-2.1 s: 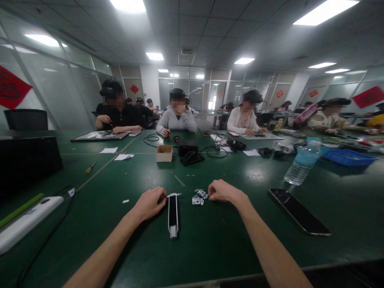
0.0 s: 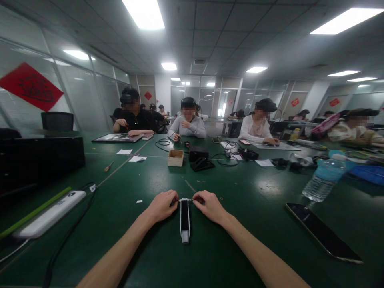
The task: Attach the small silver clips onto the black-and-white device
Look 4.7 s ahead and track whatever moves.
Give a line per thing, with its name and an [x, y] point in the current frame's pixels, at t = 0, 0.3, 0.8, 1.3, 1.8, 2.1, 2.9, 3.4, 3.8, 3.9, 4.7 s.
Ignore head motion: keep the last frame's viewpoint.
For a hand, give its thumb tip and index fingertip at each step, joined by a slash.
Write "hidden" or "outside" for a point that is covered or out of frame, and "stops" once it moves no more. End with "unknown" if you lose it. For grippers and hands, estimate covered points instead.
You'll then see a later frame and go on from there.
left hand: [177, 203]/[178, 202] [177, 202]/[177, 202] [177, 202]/[178, 202] [178, 202]/[178, 202] [177, 202]/[177, 202] [177, 202]/[177, 202] [177, 202]/[179, 201] [178, 202]/[179, 202] [178, 202]/[180, 201] [179, 203]/[180, 201] [181, 198]/[184, 193]
right hand: [194, 201]/[193, 201] [194, 202]/[192, 201] [194, 202]/[192, 199] [225, 198]/[222, 199] [209, 198]/[210, 198] [213, 202]/[216, 198] [225, 193]/[222, 194] [194, 203]/[193, 201] [192, 202]/[191, 201] [195, 200]/[194, 197] [219, 207]/[217, 208]

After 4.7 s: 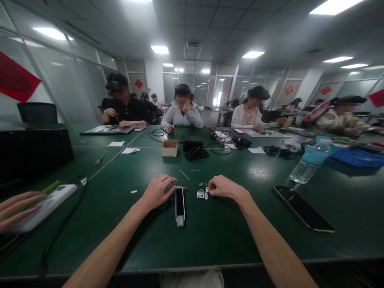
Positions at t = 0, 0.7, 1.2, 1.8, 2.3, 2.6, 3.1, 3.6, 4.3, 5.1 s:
small silver clip with holes: [207, 193] [176, 188] [168, 187] [168, 191] [170, 191] [168, 189] [170, 190] hidden hidden hidden
small silver clip with holes: [201, 194] [201, 194] [201, 194] [201, 194] [201, 194] [201, 194] [201, 194] [192, 194] [189, 192] [186, 193]
left hand: [175, 187]/[178, 182] [176, 186]/[178, 182] [168, 185]/[169, 185] [168, 190]/[169, 189] [170, 190]/[172, 188] [172, 192]/[173, 190] [171, 192]/[172, 191] stops
right hand: [212, 193]/[210, 194] [182, 189]/[178, 190] [186, 185]/[186, 185] [187, 189]/[187, 190] [187, 189]/[187, 191] [187, 189]/[187, 191] [205, 186]/[205, 187] [194, 189]/[191, 191] [189, 188]/[185, 190] [186, 190]/[184, 191]

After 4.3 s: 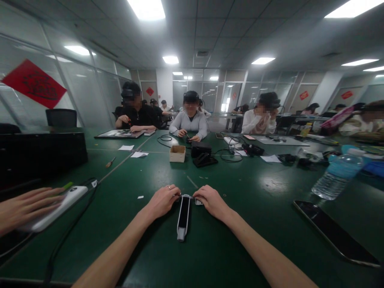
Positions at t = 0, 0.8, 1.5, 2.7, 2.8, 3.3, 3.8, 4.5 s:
right hand: [197, 196]/[193, 199] [194, 198]/[192, 199] [226, 189]/[223, 189] [195, 198]/[193, 198] stops

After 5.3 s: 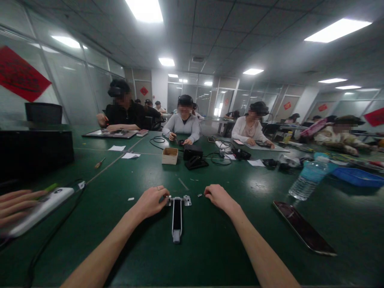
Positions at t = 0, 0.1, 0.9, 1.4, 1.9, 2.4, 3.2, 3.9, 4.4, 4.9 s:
right hand: [207, 196]/[204, 196] [208, 195]/[205, 197] [171, 191]/[170, 193] [170, 195]/[170, 193] [184, 193]/[182, 192] [186, 200]/[184, 200] [309, 221]/[301, 218] [301, 212]/[301, 207] [318, 237]/[310, 218] [300, 212]/[299, 208]

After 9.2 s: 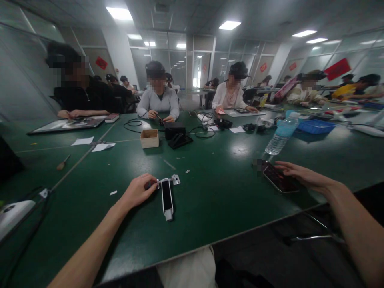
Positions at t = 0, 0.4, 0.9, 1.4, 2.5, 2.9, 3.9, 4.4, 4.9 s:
right hand: [282, 171]/[274, 161] [280, 172]/[273, 163] [266, 171]/[273, 160] [274, 169]/[272, 160] [272, 168]/[271, 162] [271, 168]/[271, 162] [267, 172]/[272, 163] unknown

